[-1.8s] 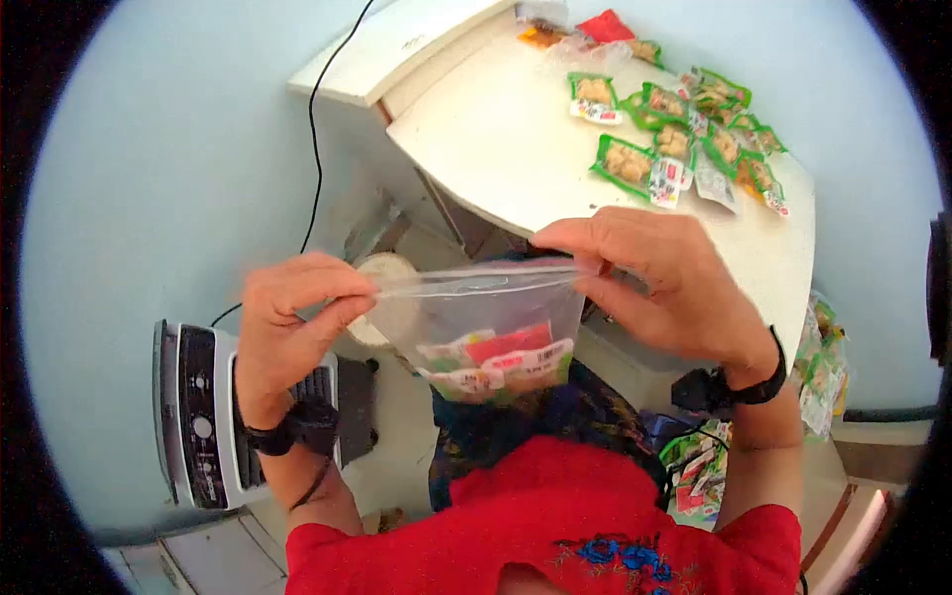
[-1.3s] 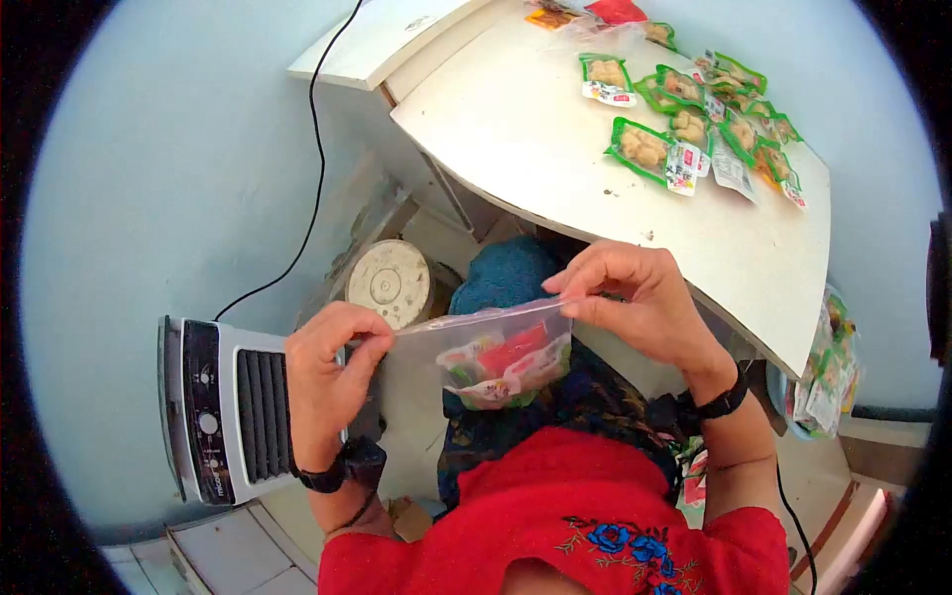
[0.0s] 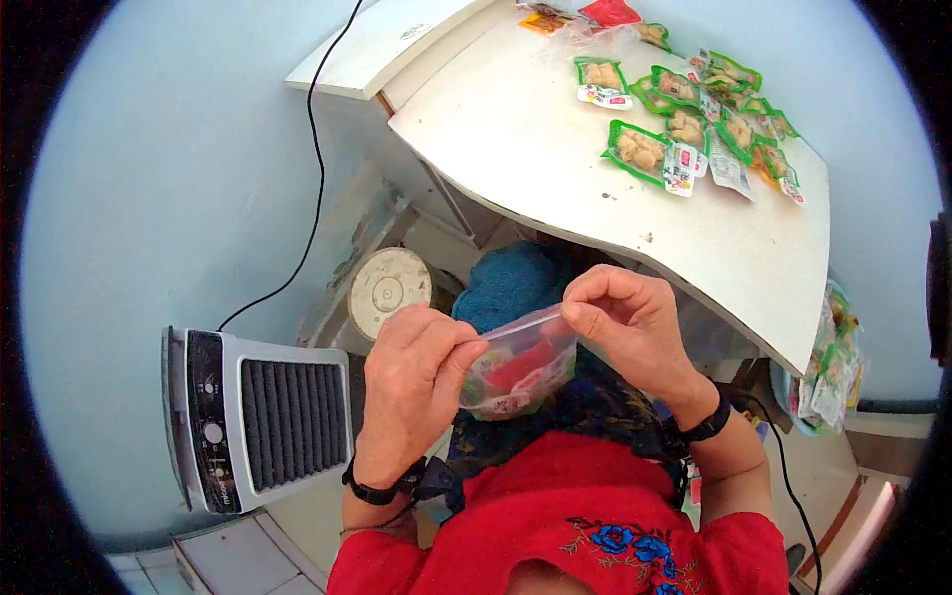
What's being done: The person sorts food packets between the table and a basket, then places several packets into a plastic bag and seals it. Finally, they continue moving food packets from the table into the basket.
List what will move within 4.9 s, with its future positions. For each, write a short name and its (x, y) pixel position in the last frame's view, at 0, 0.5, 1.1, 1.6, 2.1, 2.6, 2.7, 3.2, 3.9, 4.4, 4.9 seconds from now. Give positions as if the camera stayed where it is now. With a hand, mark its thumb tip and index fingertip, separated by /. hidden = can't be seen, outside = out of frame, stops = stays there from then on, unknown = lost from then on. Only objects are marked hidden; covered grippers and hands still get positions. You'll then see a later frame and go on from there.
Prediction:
clear zip bag filled with snack packets: (515, 364) (519, 373) (505, 378) (498, 388) (476, 380) (456, 377) (466, 387) (524, 397) (916, 343) (863, 318) (846, 319)
left hand: (477, 345)/(466, 341) (480, 357)/(472, 354) (423, 382)/(412, 377) (475, 371)/(464, 358) (481, 386)/(474, 388) (444, 327)/(440, 334) (479, 336)/(479, 330) (563, 372)/(565, 369) (589, 329)/(591, 341) (577, 325)/(581, 335) (547, 323)/(552, 332)
right hand: (566, 310)/(565, 314) (539, 354)/(530, 332) (536, 343)/(531, 344) (516, 362)/(514, 355) (545, 413)/(519, 373) (535, 417)/(521, 399) (533, 421)/(524, 402) (601, 427)/(592, 390) (876, 352)/(873, 342) (839, 340)/(841, 342) (813, 342)/(820, 330)

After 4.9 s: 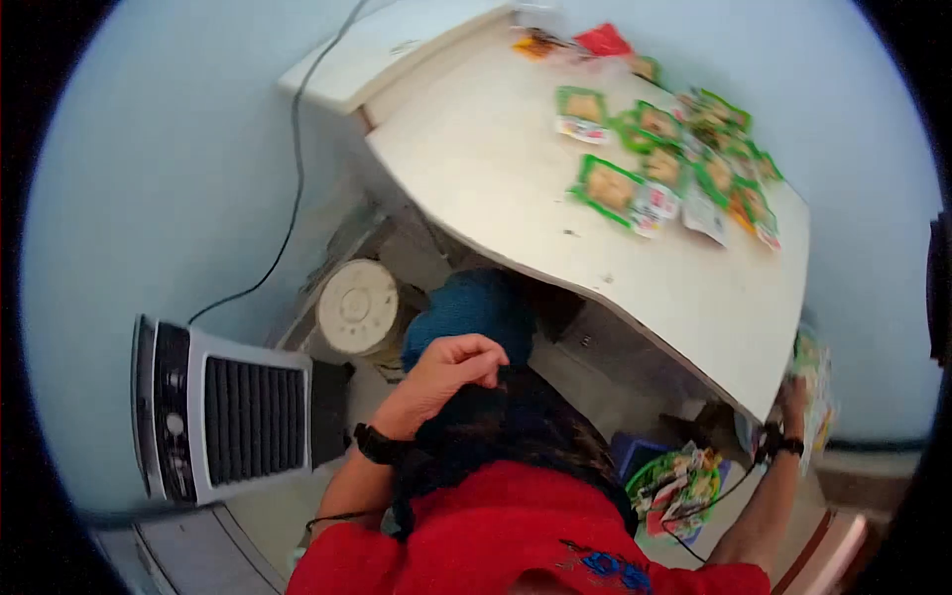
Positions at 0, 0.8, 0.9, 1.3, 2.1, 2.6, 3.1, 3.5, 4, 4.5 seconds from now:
left hand: (495, 356)/(501, 364) (445, 394)/(457, 394) (451, 394)/(461, 397) (460, 401)/(469, 400) (524, 306)/(528, 312) (497, 255)/(504, 252) (486, 165)/(474, 146) (503, 185)/(490, 154) (508, 121)/(496, 95) (588, 102)/(585, 93)
right hand: (782, 384)/(791, 372) (797, 318)/(790, 317) (797, 317)/(791, 316) (806, 322)/(801, 316) (785, 461)/(771, 464) (804, 439)/(789, 436) (769, 287)/(787, 264) (765, 274)/(795, 255) stops

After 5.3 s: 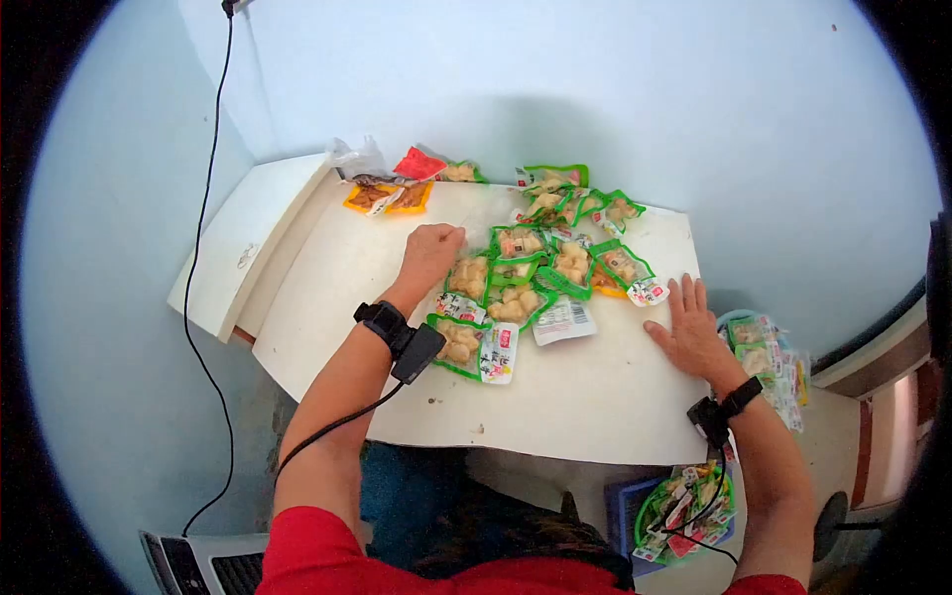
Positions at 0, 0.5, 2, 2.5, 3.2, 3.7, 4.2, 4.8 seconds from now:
clear zip bag with red seal line: (424, 231) (418, 220) (396, 379) (435, 444) (397, 476) (425, 502) (429, 508) (427, 516)
left hand: (460, 231)/(455, 245) (438, 234)/(439, 237) (344, 391)/(351, 387) (368, 449)/(379, 446) (321, 451)/(354, 448) (332, 459)/(364, 462) (347, 469)/(375, 475) (346, 466)/(373, 471)
right hand: (649, 328)/(677, 283) (648, 327)/(678, 285) (638, 307)/(630, 321) (571, 353)/(562, 370) (512, 471)/(504, 415) (514, 450)/(509, 429) (523, 428)/(521, 431) (507, 476)/(514, 458)

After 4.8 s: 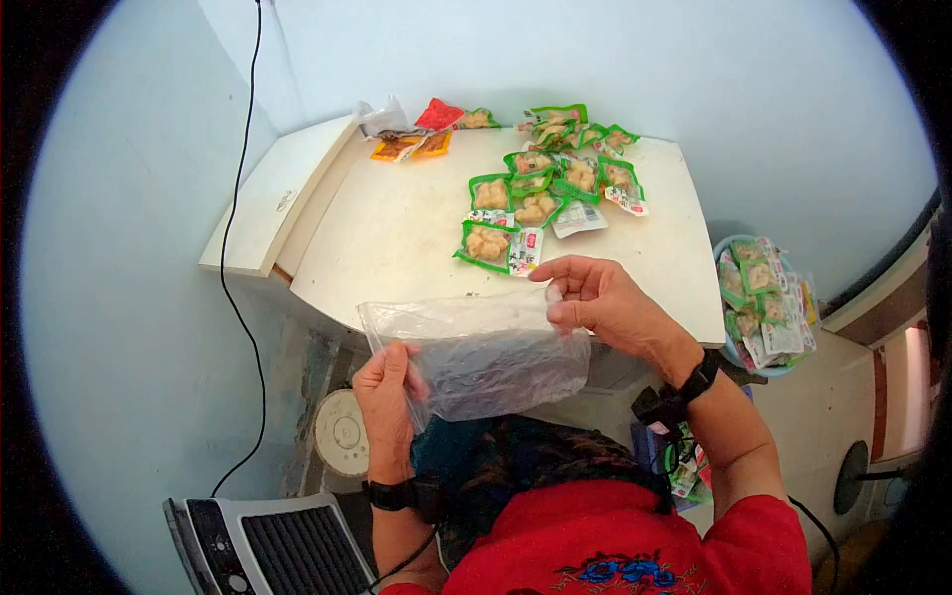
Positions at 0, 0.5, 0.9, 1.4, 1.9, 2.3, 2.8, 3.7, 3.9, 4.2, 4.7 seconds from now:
clear zip bag with red seal line: (479, 354) (478, 355) (506, 359) (335, 342) (412, 214) (416, 211) (413, 213) (422, 200) (420, 198) (416, 207) (407, 211)
left hand: (394, 344)/(419, 352) (390, 349)/(414, 354) (409, 370)/(423, 373) (253, 350)/(261, 350) (406, 238)/(397, 236) (433, 240)/(430, 234) (427, 244)/(426, 227) (422, 275)/(423, 239) (411, 269)/(405, 220) (408, 270)/(395, 220) (414, 265)/(404, 226)
right hand: (548, 312)/(552, 297) (562, 293)/(573, 292) (568, 284)/(575, 280) (537, 274)/(533, 266) (448, 238)/(441, 238) (453, 228)/(446, 227) (455, 254)/(440, 242) (456, 256)/(429, 211) (454, 245)/(440, 225) (502, 211)/(511, 208) (516, 257)/(519, 240)

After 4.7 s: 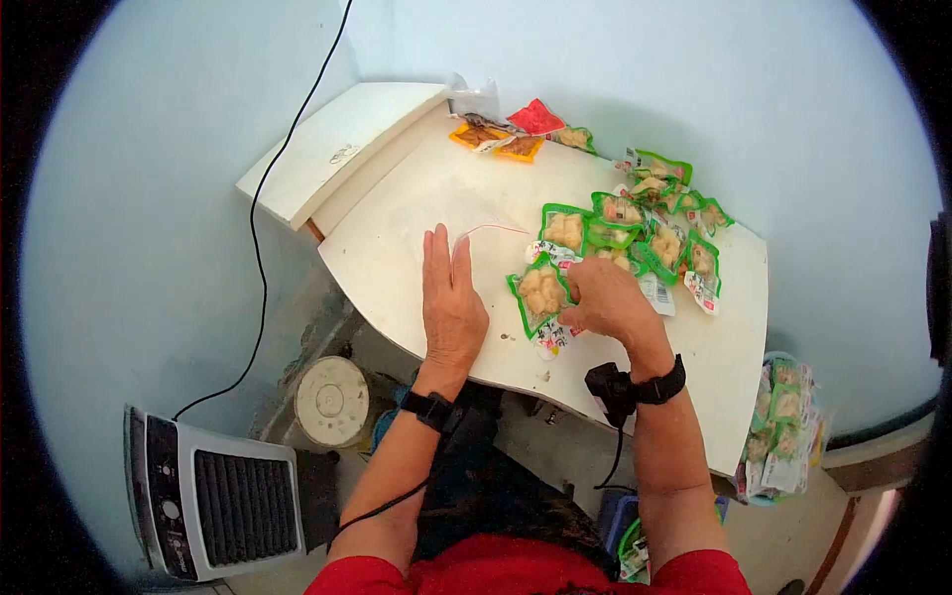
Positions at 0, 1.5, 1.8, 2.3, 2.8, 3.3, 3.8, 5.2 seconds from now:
clear zip bag with red seal line: (470, 222) (474, 229) (491, 228) (503, 228) (491, 236) (471, 239) (461, 237) (465, 231)
green snack packet with white label: (543, 299) (479, 244) (474, 244) (473, 241) (460, 239) stops
green snack packet with white label: (562, 234) (562, 234) (562, 234) (562, 234) (562, 234) (562, 234) (569, 237) (515, 227)
left hand: (458, 284)/(461, 238) (498, 303)/(514, 261) (501, 303)/(517, 263) (499, 306)/(528, 259) (490, 302)/(506, 251) (481, 306)/(495, 248) (483, 305)/(490, 249) (503, 297)/(503, 257)
right hand: (570, 314)/(580, 295) (512, 268)/(505, 264) (506, 276)/(499, 276) (496, 282)/(492, 272) (508, 292)/(496, 267) (575, 264)/(588, 285) (579, 251)/(586, 270) (535, 248)/(532, 239)

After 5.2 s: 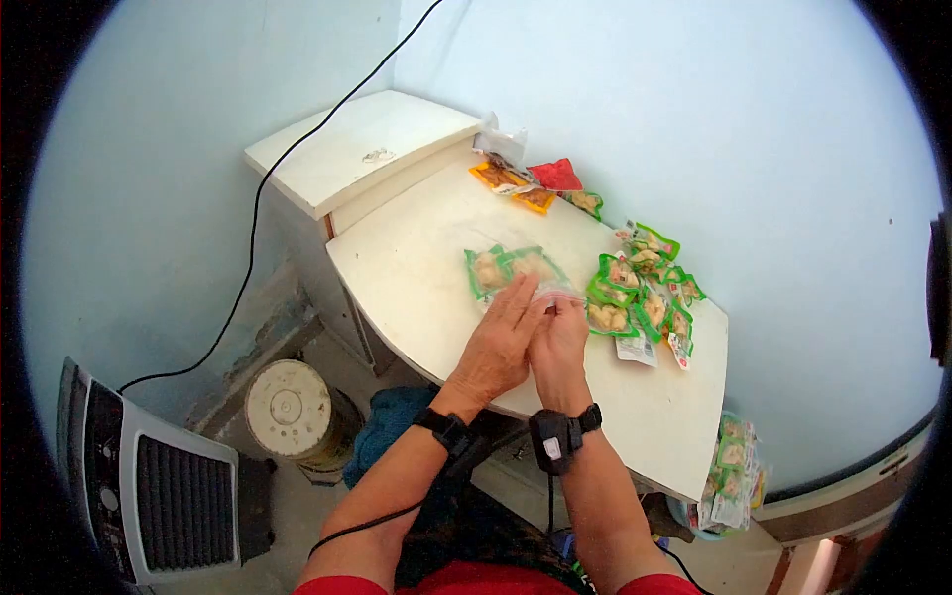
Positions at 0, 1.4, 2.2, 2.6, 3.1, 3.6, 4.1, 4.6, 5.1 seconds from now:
pink and white snack packet: (637, 348) (637, 348) (633, 345) (665, 368) (574, 340) (509, 272) (501, 267) stops
right hand: (556, 293)/(555, 285) (526, 297)/(518, 287) (638, 353)/(639, 352) (699, 365)/(686, 363) (591, 345)/(583, 329) (529, 292)/(520, 274) (522, 284)/(511, 268) (539, 304)/(531, 305) (661, 279)/(659, 271)

